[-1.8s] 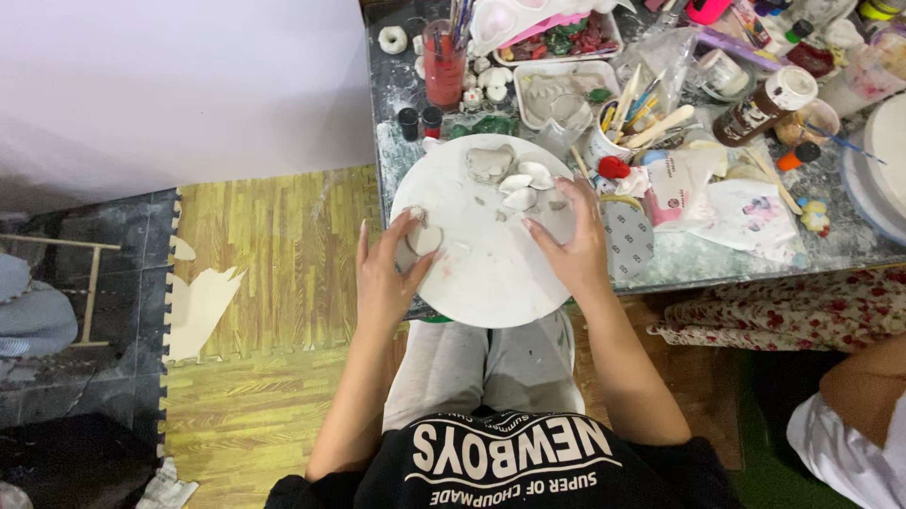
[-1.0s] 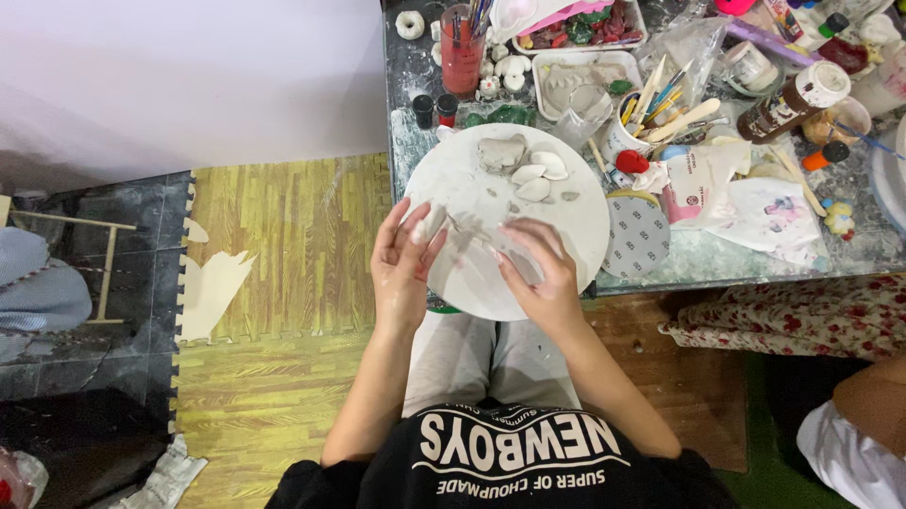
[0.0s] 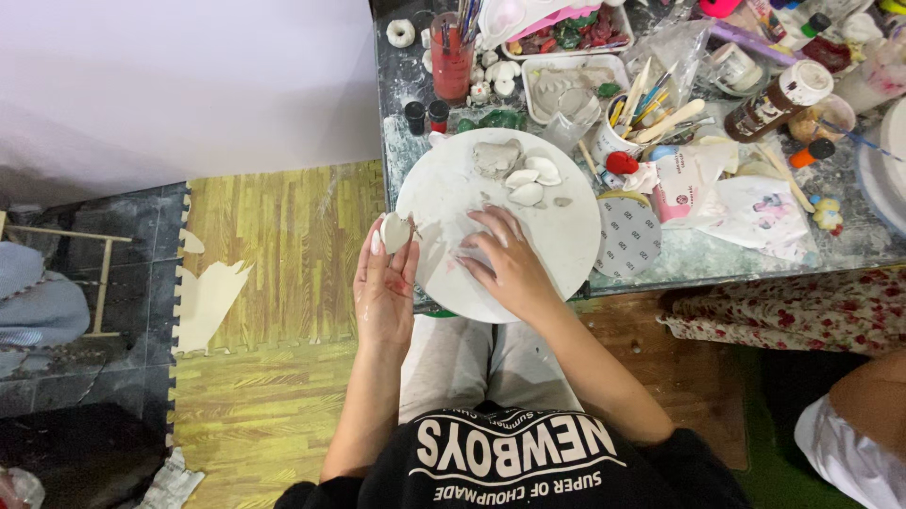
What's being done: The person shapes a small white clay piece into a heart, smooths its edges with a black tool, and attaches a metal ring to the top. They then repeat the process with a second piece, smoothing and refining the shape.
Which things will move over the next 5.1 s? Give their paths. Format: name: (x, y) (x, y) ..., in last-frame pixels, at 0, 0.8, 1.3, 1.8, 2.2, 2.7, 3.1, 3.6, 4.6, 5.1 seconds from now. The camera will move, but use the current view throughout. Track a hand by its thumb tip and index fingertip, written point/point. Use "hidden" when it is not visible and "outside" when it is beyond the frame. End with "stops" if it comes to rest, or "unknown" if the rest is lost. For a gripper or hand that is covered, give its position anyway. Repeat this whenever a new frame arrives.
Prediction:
white clay heart with metal key ring: (395, 232) (411, 233) (462, 240) (515, 248) (528, 255) (527, 262) (517, 269) (474, 255) (497, 247) (482, 246)
black sanding disc with gray printed back: (626, 238) (626, 238) (626, 238) (626, 238) (626, 238) (626, 238) (626, 238) (626, 238) (682, 237) (591, 263)
left hand: (375, 243)/(383, 219) (391, 244)/(400, 221) (435, 244)/(458, 225) (484, 249)/(505, 231) (525, 267)/(512, 222) (518, 268)/(521, 241) (510, 267)/(521, 255) (457, 240)/(491, 242) (476, 235)/(521, 225) (458, 232)/(505, 211)
right hand: (463, 264)/(470, 249) (608, 210)/(613, 197) (589, 212)/(599, 187) (512, 280)/(531, 228) (526, 274)/(542, 232) (523, 276)/(534, 247) (515, 288)/(522, 249) (625, 232)/(638, 215) (708, 257)/(691, 216) (637, 252)/(579, 214)

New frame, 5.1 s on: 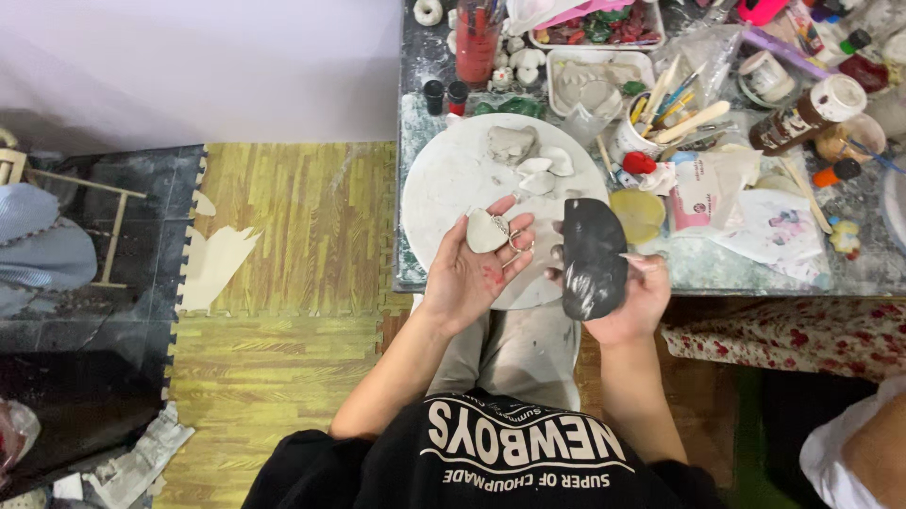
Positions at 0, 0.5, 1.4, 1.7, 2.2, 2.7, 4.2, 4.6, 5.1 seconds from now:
white clay heart with metal key ring: (486, 232) (409, 234) (355, 321) (365, 328) (373, 326) (370, 326) (362, 330) stops
black sanding disc with gray printed back: (593, 259) (496, 253) (330, 347) (324, 361) (339, 363) (334, 351) (325, 353) (320, 362) (322, 354)
left hand: (463, 215)/(512, 199) (375, 226)/(411, 191) (328, 313)/(372, 269) (342, 317)/(386, 282) (346, 308)/(400, 285) (345, 308)/(398, 285) (336, 317)/(383, 287) (337, 314)/(387, 280) (336, 311)/(383, 277)
right hand: (642, 253)/(587, 210) (547, 240)/(497, 203) (399, 319)/(386, 315) (397, 325)/(378, 325) (411, 337)/(378, 336) (412, 330)/(382, 329) (398, 329)/(370, 326) (386, 334)/(366, 328) (389, 330)/(372, 326)

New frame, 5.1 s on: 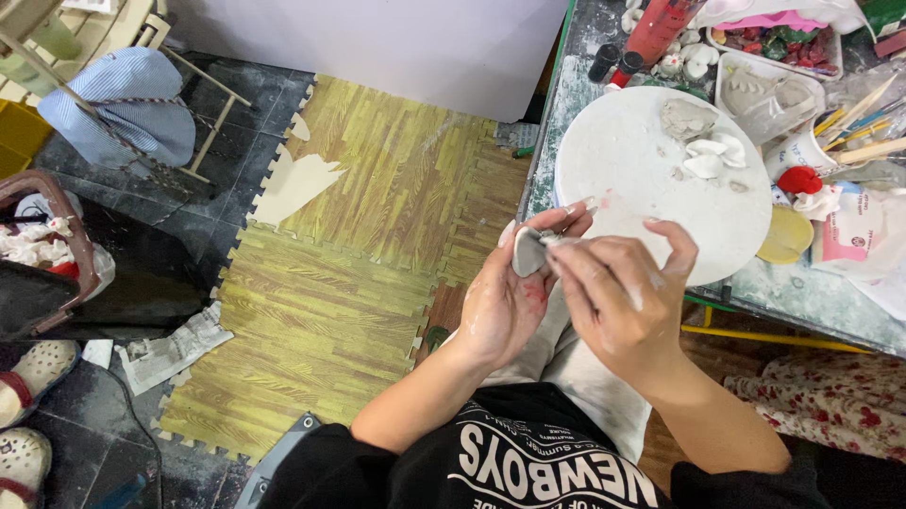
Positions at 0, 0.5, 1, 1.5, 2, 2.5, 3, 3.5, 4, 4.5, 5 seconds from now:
white clay heart with metal key ring: (528, 252) (528, 255) (525, 256) (528, 253) (534, 254) (536, 254) (536, 255) (540, 256) (547, 258) (567, 257) (587, 264)
black sanding disc with gray printed back: (546, 246) (542, 255) (541, 259) (583, 256) (601, 248) (599, 247) (575, 253) (569, 251) (643, 253) (681, 302) (631, 324)
left hand: (508, 230)/(565, 210) (508, 229)/(570, 209) (505, 227)/(569, 209) (508, 227)/(576, 210) (520, 234)/(578, 221) (518, 230)/(581, 218) (516, 229)/(583, 217) (522, 229)/(588, 214) (526, 226)/(586, 211) (548, 227)/(606, 208) (567, 234)/(621, 211)
right hand: (560, 263)/(557, 249) (554, 271)/(550, 257) (558, 279)/(548, 263) (573, 269)/(547, 251) (576, 274)/(545, 260) (579, 285)/(551, 267) (584, 278)/(555, 260) (572, 269)/(562, 246) (633, 244)/(638, 224) (659, 285)/(678, 264) (620, 307)/(628, 286)

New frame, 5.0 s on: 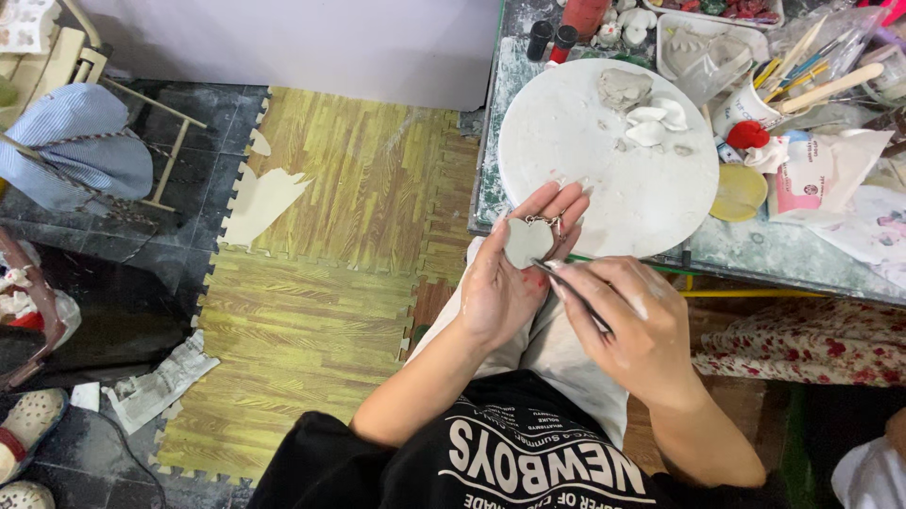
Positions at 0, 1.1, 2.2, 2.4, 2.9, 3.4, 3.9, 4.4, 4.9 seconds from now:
white clay heart with metal key ring: (528, 242) (522, 239) (524, 248) (523, 250) (525, 253) (524, 252) (525, 242) (563, 222) (583, 206)
black sanding disc with gray printed back: (575, 297) (556, 300) (586, 282) (576, 289) (563, 272) (570, 266) (692, 263) (773, 214) (772, 229)
left hand: (501, 214)/(556, 184) (493, 220)/(542, 183) (502, 216)/(560, 197) (503, 217)/(563, 199) (506, 222)/(565, 202) (505, 219)/(567, 201) (503, 211)/(557, 187) (555, 197)/(587, 168) (571, 185)/(605, 157)
right hand: (564, 282)/(566, 259) (552, 296)/(551, 274) (583, 276)/(580, 258) (575, 282)/(569, 263) (575, 274)/(571, 254) (580, 268)/(575, 249) (664, 254)/(685, 225) (760, 211)/(789, 195) (717, 233)/(741, 210)

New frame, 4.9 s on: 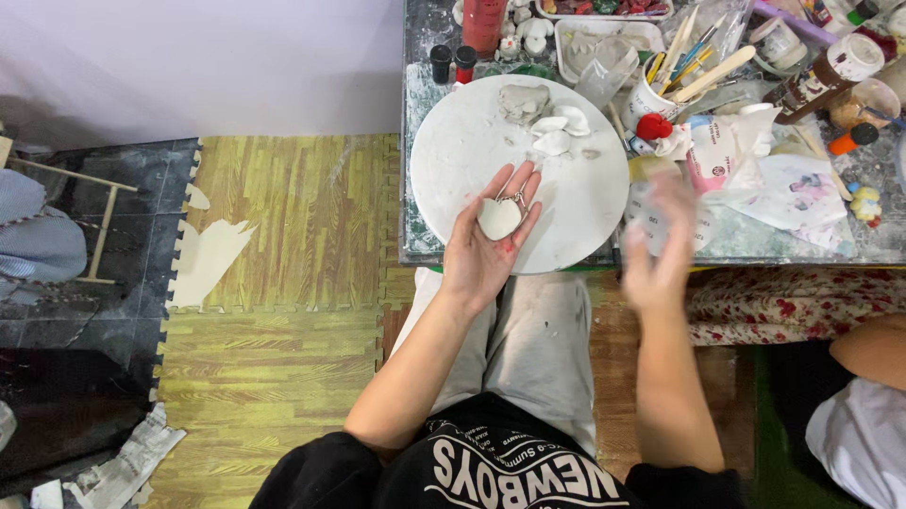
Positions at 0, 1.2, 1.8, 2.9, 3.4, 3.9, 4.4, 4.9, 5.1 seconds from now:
white clay heart with metal key ring: (498, 218) (488, 236) (496, 241) (494, 241) (516, 235) (529, 240) stops
left hand: (481, 200)/(511, 166) (473, 201)/(514, 171) (475, 201)/(532, 182) (442, 207)/(505, 169) (457, 197)/(518, 156) (473, 210)/(500, 191) (527, 270)/(527, 216) (506, 242)/(515, 215) (506, 247)/(516, 215)
right hand: (629, 223)/(648, 197) (512, 312)/(539, 291) (520, 310)/(543, 292) (507, 277)/(529, 227) (523, 249)/(517, 224) (553, 248)/(526, 232) (558, 254)/(531, 229) (549, 262)/(561, 234) (534, 275)/(566, 228)

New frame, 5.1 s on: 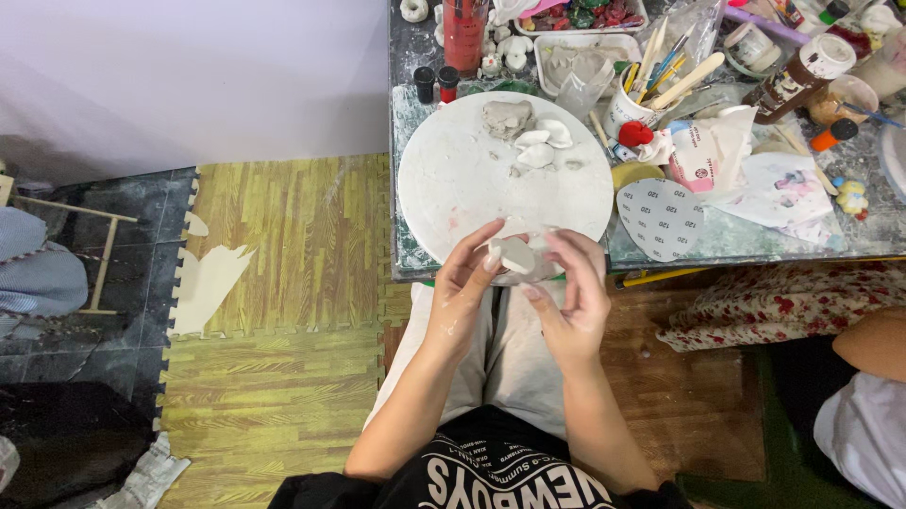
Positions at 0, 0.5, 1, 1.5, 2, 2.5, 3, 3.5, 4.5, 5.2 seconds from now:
white clay heart with metal key ring: (515, 256) (515, 265) (521, 262) (509, 253) (509, 253) (507, 261) (502, 262) (491, 248) (487, 233) (486, 231)
black sanding disc with gray printed back: (660, 219) (660, 219) (660, 219) (660, 219) (660, 219) (660, 219) (660, 219) (659, 220) (687, 215) (541, 252)
left hand: (493, 259)/(503, 227) (492, 261)/(508, 239) (493, 258)/(514, 245) (501, 263)/(501, 232) (518, 277)/(493, 231) (510, 287)/(498, 240) (503, 287)/(505, 243) (491, 257)/(497, 228) (480, 254)/(485, 218) (465, 247)/(490, 216)
right hand: (523, 284)/(551, 237) (524, 278)/(531, 262) (520, 272)/(526, 253) (519, 279)/(538, 237) (547, 284)/(541, 252) (555, 304)/(568, 287) (529, 319)/(552, 288) (637, 242)/(717, 200) (681, 222)/(707, 211) (552, 263)/(557, 246)

